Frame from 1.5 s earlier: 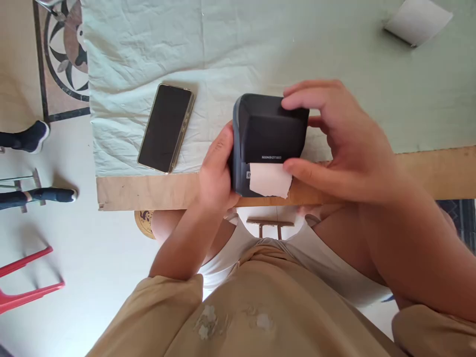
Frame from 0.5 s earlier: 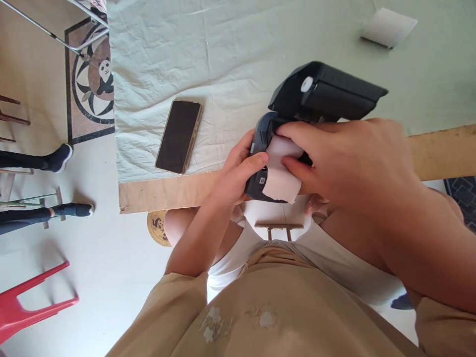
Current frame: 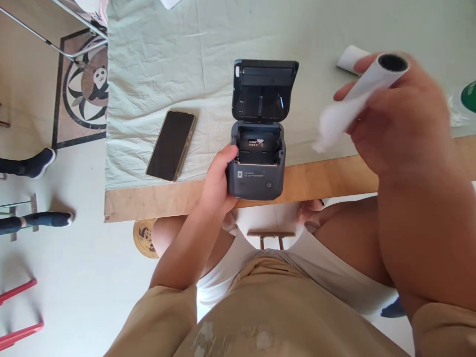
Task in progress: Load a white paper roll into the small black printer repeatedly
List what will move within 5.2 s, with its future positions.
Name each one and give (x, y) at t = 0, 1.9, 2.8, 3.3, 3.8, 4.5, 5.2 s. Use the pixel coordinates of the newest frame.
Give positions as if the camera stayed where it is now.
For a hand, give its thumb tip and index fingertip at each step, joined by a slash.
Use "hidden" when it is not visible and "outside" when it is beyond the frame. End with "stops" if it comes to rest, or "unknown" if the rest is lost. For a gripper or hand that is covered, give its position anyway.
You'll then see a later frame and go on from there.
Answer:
small black printer: (257, 157) (261, 157) (261, 160) (262, 162) (268, 161) stops
thin white paper roll with wide black core: (364, 91) (323, 97) stops
thicker white paper roll with narrow core: (353, 60) (316, 139) (269, 146) (270, 155) (269, 170) (270, 191) (269, 191)
left hand: (242, 141)/(251, 147) (239, 138)/(254, 149) (247, 145)/(252, 148) (246, 146)/(255, 147) (265, 176)/(256, 138) (257, 167)/(255, 138) (224, 140)/(254, 145)
right hand: (349, 112)/(348, 81) (302, 149)/(299, 125) (276, 144)/(273, 149) (280, 147)/(281, 155) (323, 127)/(317, 90) (272, 171)/(263, 129) (278, 173)/(270, 128)

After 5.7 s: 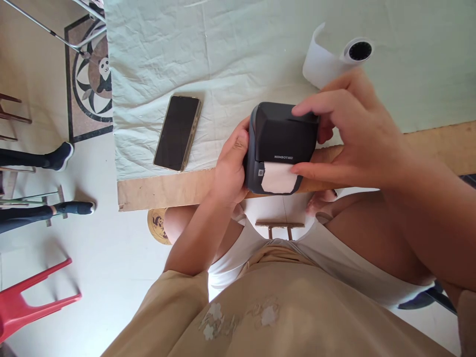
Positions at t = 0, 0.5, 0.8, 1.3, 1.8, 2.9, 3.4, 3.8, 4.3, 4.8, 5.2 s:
small black printer: (281, 146) (286, 148) (290, 151) (283, 146) (284, 146) (281, 148) (284, 146) (283, 146) (280, 148) (284, 148) (286, 148)
thin white paper roll with wide black core: (344, 62) (344, 62) (344, 62) (344, 62) (344, 62) (353, 91) (362, 102) (334, 117) (289, 144) (287, 155) (286, 178)
thicker white paper roll with narrow core: (279, 178) (297, 150) (298, 156) (368, 98) (419, 56) (426, 53) stops
left hand: (236, 122)/(264, 129) (257, 123)/(278, 121) (268, 130)/(285, 122) (254, 125)/(266, 128) (262, 129)/(274, 129) (260, 127)/(270, 127) (249, 113)/(270, 129) (260, 120)/(269, 128) (263, 130)/(268, 122) (283, 160)/(272, 122) (271, 143)/(271, 121)
right hand: (291, 164)/(287, 114) (320, 118)/(309, 121) (303, 144)/(299, 132) unknown

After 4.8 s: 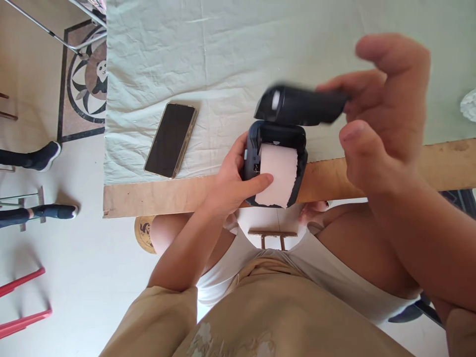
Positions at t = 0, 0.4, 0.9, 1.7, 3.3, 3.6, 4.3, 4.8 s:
thin white paper roll with wide black core: (278, 169) (277, 190) (275, 191) (289, 166) (341, 124) stops
thicker white paper roll with narrow core: (401, 85) (401, 85) (401, 85) (401, 85) (400, 81) (372, 96) (291, 139) (273, 169)
left hand: (275, 173)/(265, 135) (264, 156)/(265, 135) (243, 132)/(262, 140) (274, 136)/(277, 129) (258, 131)/(255, 123) (258, 136)/(256, 124) (260, 134)/(256, 126) (270, 152)/(253, 121)

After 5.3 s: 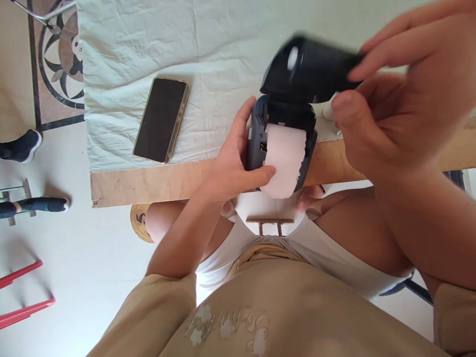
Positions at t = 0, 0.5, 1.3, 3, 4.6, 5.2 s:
thin white paper roll with wide black core: (332, 109) (332, 109) (332, 109) (332, 109) (332, 109) (380, 78)
thicker white paper roll with narrow core: (285, 154) (282, 170) (273, 179) (287, 146) (410, 65) (418, 59)
left hand: (285, 153)/(254, 99) (273, 158)/(258, 90) (268, 128)/(254, 92) (274, 112)/(277, 97) (264, 129)/(269, 106) (261, 124)/(269, 106)
right hand: (311, 148)/(298, 107) (290, 146)/(284, 111) (284, 159)/(282, 94) unknown

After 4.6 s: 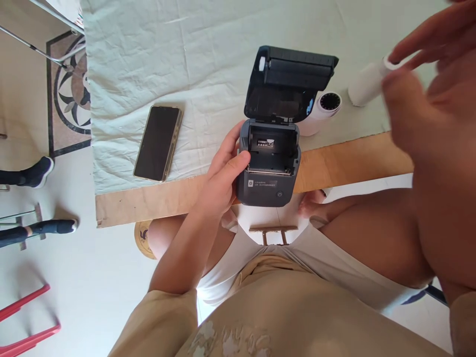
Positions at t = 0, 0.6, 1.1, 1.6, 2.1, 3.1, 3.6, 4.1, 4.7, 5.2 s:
thin white paper roll with wide black core: (320, 112) (336, 99) (319, 114) (330, 100) (324, 116) (284, 154) (263, 173) (271, 176) (269, 195) (263, 194)
left hand: (245, 148)/(251, 124) (241, 144)/(251, 124) (241, 140)/(250, 125) (239, 140)/(251, 126) (239, 138)/(250, 125) (248, 133)/(251, 130) (253, 146)/(251, 129) (276, 178)/(254, 125) (270, 167)/(255, 129) (266, 147)/(254, 140)
right hand: (373, 77)/outside (306, 126)/(336, 66) (313, 121)/(305, 94) (313, 107)/(321, 82) (312, 110)/(315, 104) unknown

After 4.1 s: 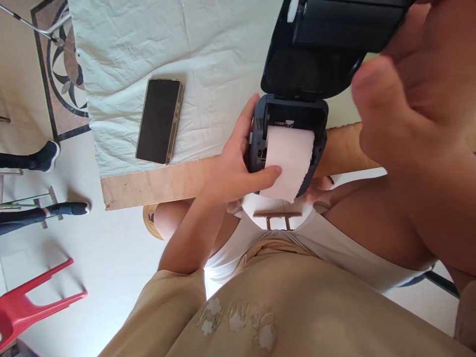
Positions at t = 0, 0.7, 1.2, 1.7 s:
small black printer: (289, 142) (289, 139) (285, 136) (277, 132)
thin white paper roll with wide black core: (289, 156) (287, 177) (279, 176) (271, 172)
left hand: (292, 159)/(267, 97) (287, 145)/(268, 102) (286, 118)/(267, 114) unknown
right hand: (361, 62)/(342, 14) (294, 153)/(288, 116) (278, 154)/(276, 98) (275, 152)/(270, 89)

